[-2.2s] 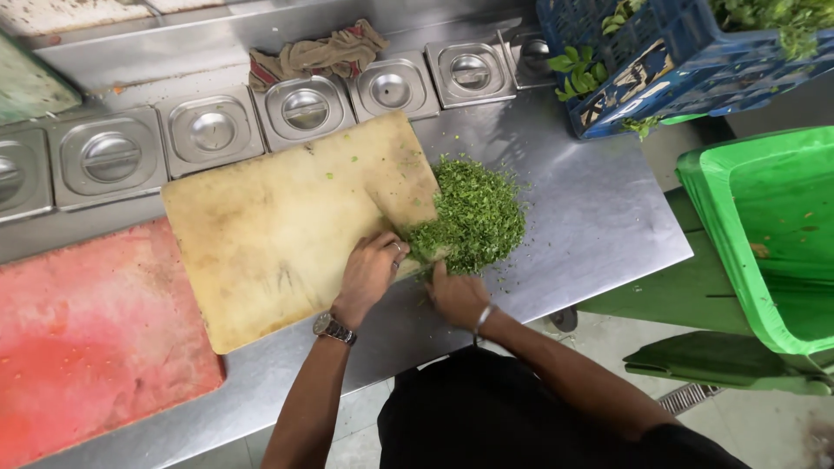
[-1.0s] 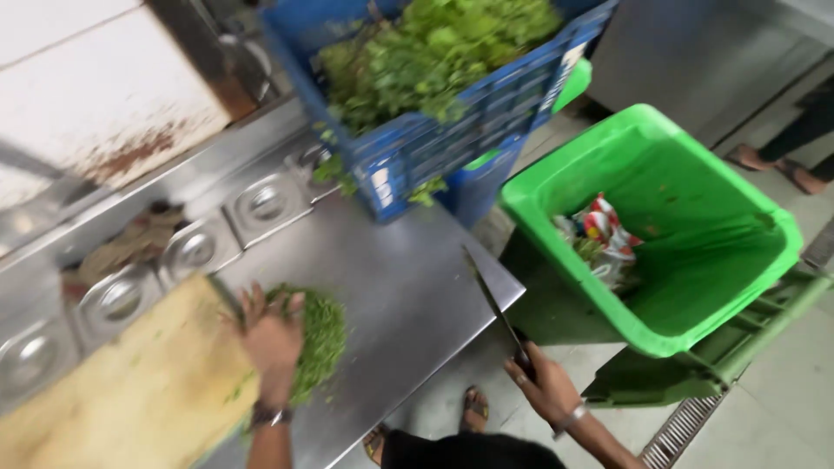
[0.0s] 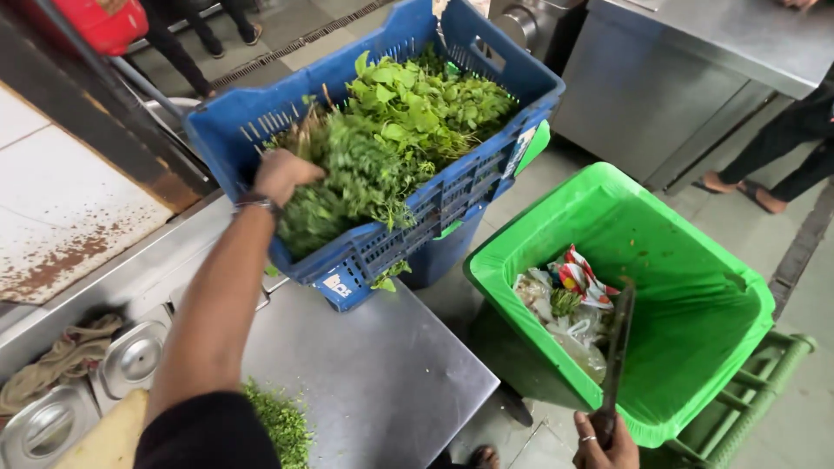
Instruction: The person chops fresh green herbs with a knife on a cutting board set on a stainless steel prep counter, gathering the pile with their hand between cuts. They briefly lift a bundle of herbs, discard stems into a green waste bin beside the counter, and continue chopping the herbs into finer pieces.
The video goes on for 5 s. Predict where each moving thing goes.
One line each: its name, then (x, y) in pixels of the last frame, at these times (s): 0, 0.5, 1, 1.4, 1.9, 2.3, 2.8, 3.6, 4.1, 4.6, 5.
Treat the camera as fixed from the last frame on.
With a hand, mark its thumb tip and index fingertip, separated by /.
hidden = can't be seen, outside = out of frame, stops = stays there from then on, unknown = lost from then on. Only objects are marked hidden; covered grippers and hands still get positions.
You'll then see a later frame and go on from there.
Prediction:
long knife with dark handle: (615, 365) (647, 313) (733, 164) (774, 208) (694, 252) (664, 371) (645, 374) (652, 356) (645, 279) (731, 285) (550, 335)
bunch of fresh coriander: (336, 169) (313, 129) (618, 232) (611, 273) (602, 270) (565, 277) (569, 294) (533, 312) (547, 358) (503, 408) (480, 416)
left hand: (323, 175)/(288, 167) (344, 78)/(322, 25) (663, 231)/(646, 190) (646, 309)/(604, 255) (662, 304)/(636, 267) (570, 299)/(547, 281) (566, 319)/(547, 303) (554, 328)/(532, 282) (571, 374)/(554, 329) (524, 412)/(518, 387) (500, 435)/(488, 398)
right hand: (578, 417)/(587, 423) (608, 374)/(617, 383) (636, 277)/(671, 234) (648, 302)/(676, 290) (630, 294)/(637, 284) (673, 392)/(672, 386) (638, 389)/(664, 393) (664, 402)/(676, 431) (614, 400)/(633, 366) (670, 366)/(698, 374) (529, 466)/(541, 436)

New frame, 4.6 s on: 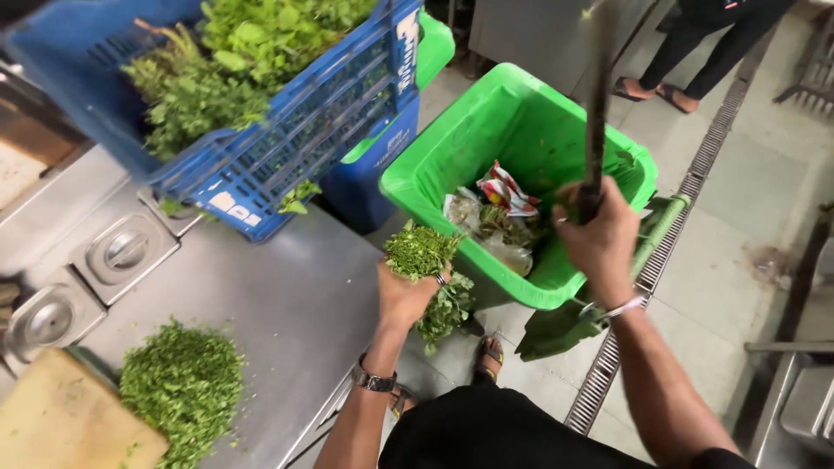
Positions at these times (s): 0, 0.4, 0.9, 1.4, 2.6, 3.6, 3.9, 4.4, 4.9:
long knife with dark handle: (596, 117) (444, 184) (526, 159) (540, 163) (201, 355) (408, 272) (387, 275) (377, 294) (377, 294)
bunch of fresh coriander: (426, 271) (404, 278) (413, 268) (427, 258) outside outside outside outside outside
left hand: (443, 270)/(437, 250) (422, 289)/(410, 261) (426, 271)/(414, 250) (451, 265)/(446, 244) outside/(262, 454) outside outside outside/(184, 442) outside/(147, 462)
right hand: (555, 203)/(576, 204) (435, 296)/(445, 273) (514, 227)/(529, 213) (472, 242)/(492, 243) outside/(240, 467) (430, 320)/(445, 300) (414, 311)/(421, 288) outside (222, 462)/(194, 451)

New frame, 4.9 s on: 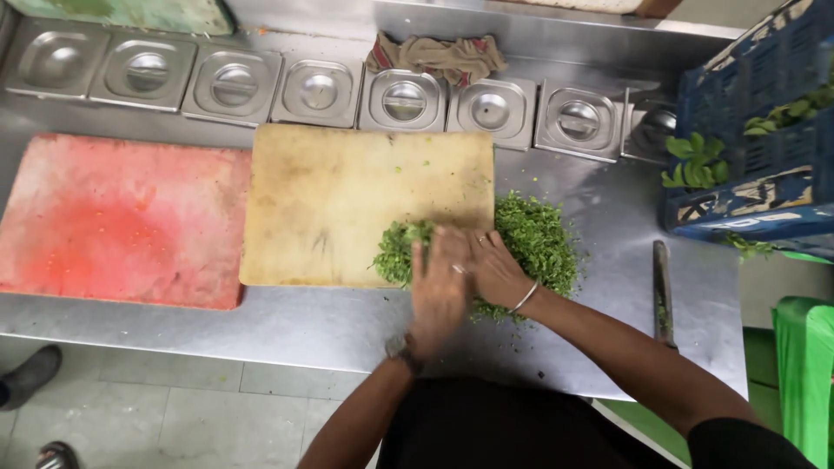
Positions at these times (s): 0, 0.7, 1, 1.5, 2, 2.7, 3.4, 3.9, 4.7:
long knife with dark handle: (665, 310) (665, 310) (668, 312) (776, 376) (721, 418) (493, 257) (470, 252) (472, 258) (470, 248)
bunch of fresh coriander: (424, 258) (429, 241) (426, 241) (431, 252) (442, 245) (430, 245) stops
left hand: (470, 268)/(464, 236) (450, 228)/(450, 227) (451, 230)/(448, 224) (447, 235)/(445, 223) (458, 225)/(451, 225) (456, 229)/(450, 217) (460, 234)/(452, 221) (459, 234)/(450, 221) (458, 228)/(451, 219)
right hand: (460, 279)/(452, 250) (661, 351)/(719, 350) (670, 361)/(683, 360) (739, 419)/(710, 420) (706, 458)/(675, 463) (497, 303)/(506, 308) (468, 315)/(483, 313) (471, 309)/(487, 312) (458, 302)/(475, 309)

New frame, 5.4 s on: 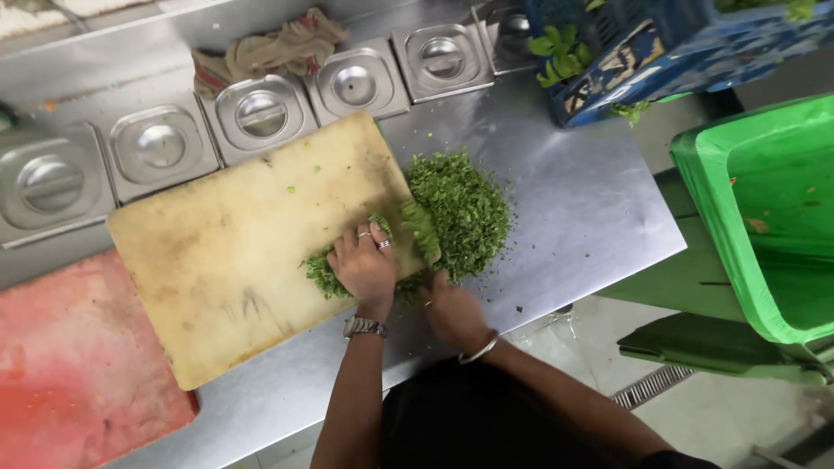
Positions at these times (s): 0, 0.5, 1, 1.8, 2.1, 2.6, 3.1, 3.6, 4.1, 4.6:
long knife with dark handle: (424, 248) (513, 215) (508, 216) (507, 198) (433, 239) (433, 256) (423, 245) (421, 244) (422, 252) (484, 232)
bunch of fresh coriander: (352, 261) (358, 256) (364, 259) (363, 249) (373, 260) (372, 259) (368, 257) (370, 259) (367, 257) (375, 252)
left hand: (372, 224)/(366, 225) (380, 223)/(373, 222) (377, 226)/(369, 220) (386, 228)/(382, 222) (398, 235)/(392, 227) (399, 238)/(397, 227) (399, 241)/(397, 232) (400, 241)/(398, 233) (399, 240)/(397, 229) (396, 233)/(395, 231)
right hand: (422, 292)/(442, 281) (532, 260)/(545, 240) (400, 250)/(380, 219) (524, 260)/(532, 243) (464, 291)/(469, 271) (462, 304)/(471, 293) (455, 294)/(471, 287) (439, 290)/(453, 282) (440, 302)/(453, 286) (496, 259)/(507, 255)

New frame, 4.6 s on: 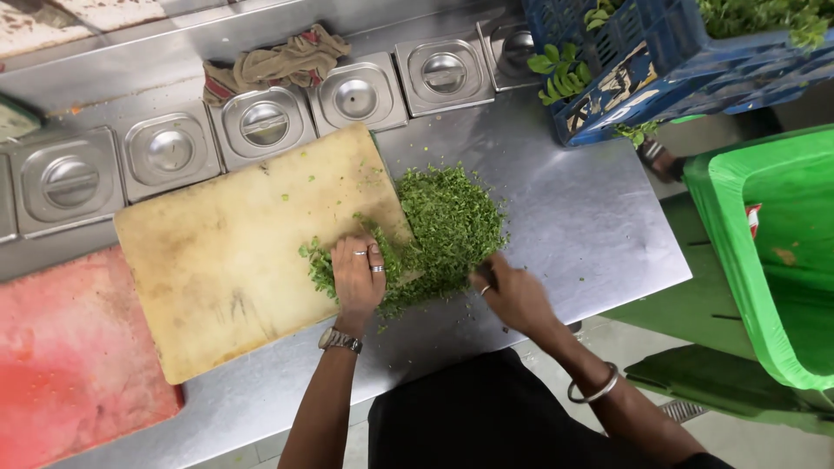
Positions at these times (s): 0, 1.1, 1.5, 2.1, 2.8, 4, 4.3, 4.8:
long knife with dark handle: (467, 248) (489, 213) stops
bunch of fresh coriander: (352, 263) (359, 253) (362, 256) stops
right hand: (474, 276)/(488, 272) (413, 276)/(383, 244) (413, 276)/(397, 251) (405, 286)/(383, 256) (414, 262)/(413, 241) (410, 288)/(408, 250) (405, 280)/(398, 255) (402, 291)/(398, 252)

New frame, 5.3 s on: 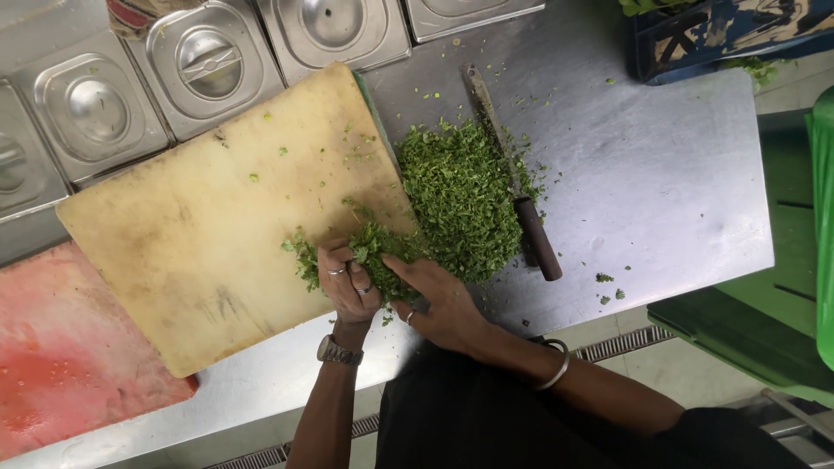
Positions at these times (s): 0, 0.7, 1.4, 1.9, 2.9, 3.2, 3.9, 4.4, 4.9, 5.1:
long knife with dark handle: (515, 176) (515, 176) (515, 176) (515, 176) (515, 176) (515, 176) (523, 169) (409, 235) (426, 255) (414, 232)
bunch of fresh coriander: (352, 258) (344, 268) (335, 278) (334, 286) (332, 285) (337, 279) (351, 272) (348, 278) stops
left hand: (354, 261)/(352, 252) (354, 262)/(354, 252) (354, 267)/(353, 260) (355, 272)/(354, 265) (354, 272)/(351, 265) (356, 261)/(352, 246) (377, 240)/(372, 233) (379, 246)/(372, 239) stops
right hand: (396, 308)/(389, 255) (390, 257)/(387, 253) (385, 265)/(389, 249) (399, 267)/(396, 255) (499, 224)/(493, 210) (603, 252)/(596, 238) (547, 241)/(565, 205) (431, 315)/(450, 303) (448, 338)/(467, 317) (432, 314)/(456, 292)

